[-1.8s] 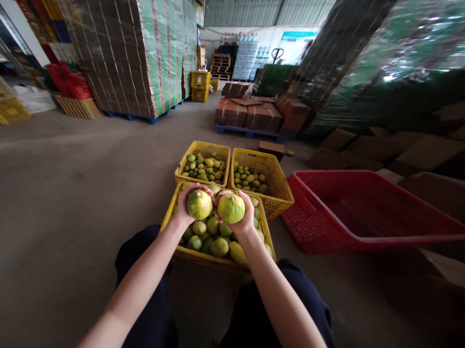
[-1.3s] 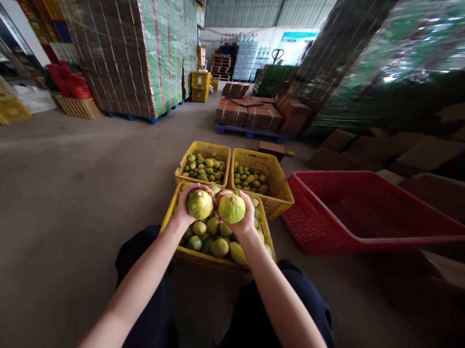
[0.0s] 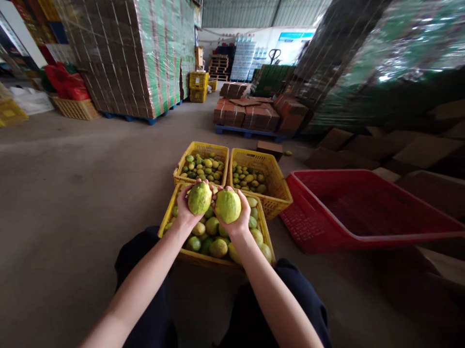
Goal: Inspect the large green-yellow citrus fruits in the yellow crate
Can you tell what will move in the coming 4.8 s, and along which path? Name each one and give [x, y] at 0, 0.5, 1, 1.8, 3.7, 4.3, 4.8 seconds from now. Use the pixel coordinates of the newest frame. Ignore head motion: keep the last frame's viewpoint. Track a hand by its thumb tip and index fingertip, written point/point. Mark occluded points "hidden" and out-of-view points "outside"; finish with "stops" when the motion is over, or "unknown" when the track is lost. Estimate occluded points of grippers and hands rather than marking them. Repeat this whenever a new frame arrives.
yellow-green round citrus: [199, 198] [200, 197] [202, 202] [197, 317] hidden hidden hidden
pale green round citrus: [228, 206] [228, 205] [231, 204] [260, 206] hidden hidden hidden
left hand: [195, 184]/[198, 181] [194, 185]/[198, 179] [197, 185]/[202, 182] [180, 236]/[192, 229] [182, 220]/[178, 225] [223, 209]/[218, 210] [222, 217]/[218, 207]
right hand: [233, 189]/[229, 189] [235, 189]/[227, 186] [236, 189]/[229, 186] [269, 199]/[263, 188] [254, 228]/[254, 224] [256, 218]/[255, 214] [255, 222]/[255, 216]

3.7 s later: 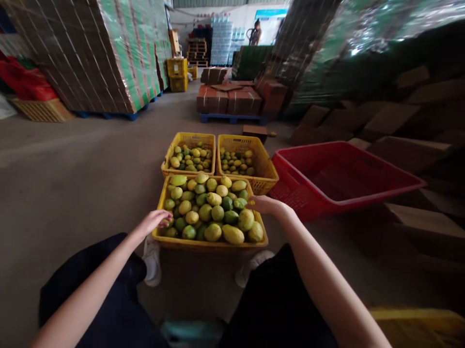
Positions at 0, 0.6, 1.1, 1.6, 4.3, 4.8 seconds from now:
bumpy green citrus: hidden hidden hidden hidden [206, 167] [202, 193]
large ridged yellow citrus: [214, 198] [214, 198] [211, 197] [220, 184] [250, 190] [234, 198]
left hand: [173, 212]/[171, 217] [214, 196]/[210, 197] [214, 203]/[209, 194] [229, 185]/[220, 180] [198, 161]/[201, 166] [193, 176]/[199, 178]
right hand: [244, 208]/[244, 205] [245, 199]/[245, 195] [245, 202]/[244, 197] [215, 195]/[215, 173] [248, 175]/[247, 179] [237, 179]/[234, 184]

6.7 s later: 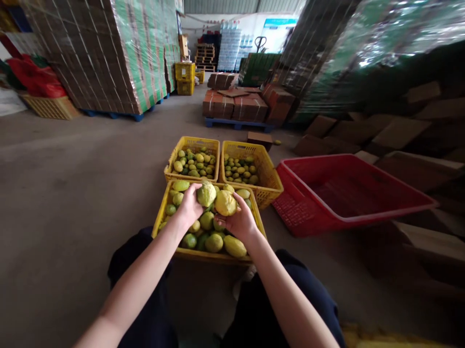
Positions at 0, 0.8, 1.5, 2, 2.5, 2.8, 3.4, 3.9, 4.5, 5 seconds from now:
bumpy green citrus: [206, 194] [204, 195] [202, 197] [196, 192] [197, 195] [209, 188] [215, 188] [210, 195] [204, 197] [203, 194]
large ridged yellow citrus: [225, 203] [227, 203] [219, 197] [221, 196] [226, 196] [234, 194] [236, 196] [237, 203] [230, 201] [226, 197]
left hand: [202, 183]/[205, 183] [204, 176]/[206, 177] [199, 182]/[206, 181] [190, 182]/[197, 180] [191, 184]/[197, 181] [200, 180]/[207, 175] [206, 180]/[215, 175] [206, 174]/[212, 178] [203, 178]/[206, 182] [201, 177]/[202, 181]
right hand: [228, 192]/[219, 201] [225, 203]/[227, 189] [222, 183]/[219, 187] [225, 184]/[223, 186] [233, 182]/[226, 184] [238, 183]/[230, 184] [242, 185]/[236, 186] [249, 182]/[234, 182] [240, 184]/[233, 188] [234, 182]/[229, 184]

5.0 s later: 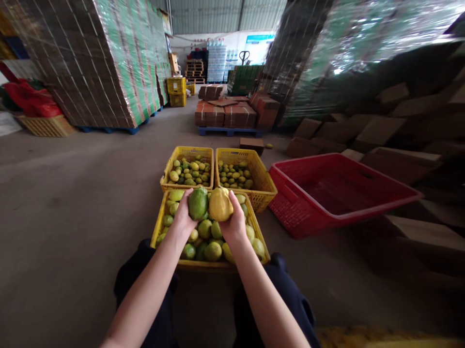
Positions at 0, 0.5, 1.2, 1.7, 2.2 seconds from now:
left hand: [195, 186]/[196, 191] [192, 189]/[195, 190] [190, 194]/[193, 190] [184, 194]/[189, 189] [186, 193]/[189, 189]

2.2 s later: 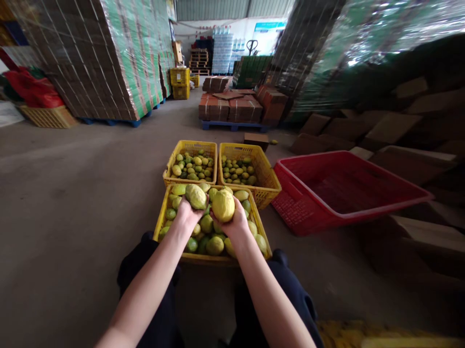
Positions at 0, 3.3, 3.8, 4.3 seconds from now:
bumpy green citrus: [195, 196] [179, 326] [177, 315] [172, 310]
large ridged yellow citrus: [223, 205] hidden hidden outside
left hand: [189, 188]/[192, 184] [178, 309]/[182, 303] [172, 291]/[185, 296] [165, 288]/[181, 288]

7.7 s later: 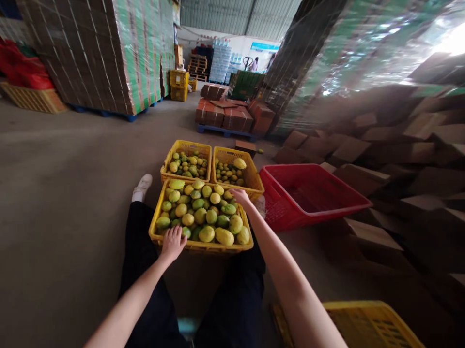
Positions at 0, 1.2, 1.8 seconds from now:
oblong yellow-green citrus: hidden [216, 199] [233, 229]
left hand: [187, 236]/[184, 233] [183, 239]/[183, 230] [206, 209]/[205, 204]
right hand: [232, 183]/[232, 184] [225, 180]/[224, 184] [234, 215]/[231, 218]

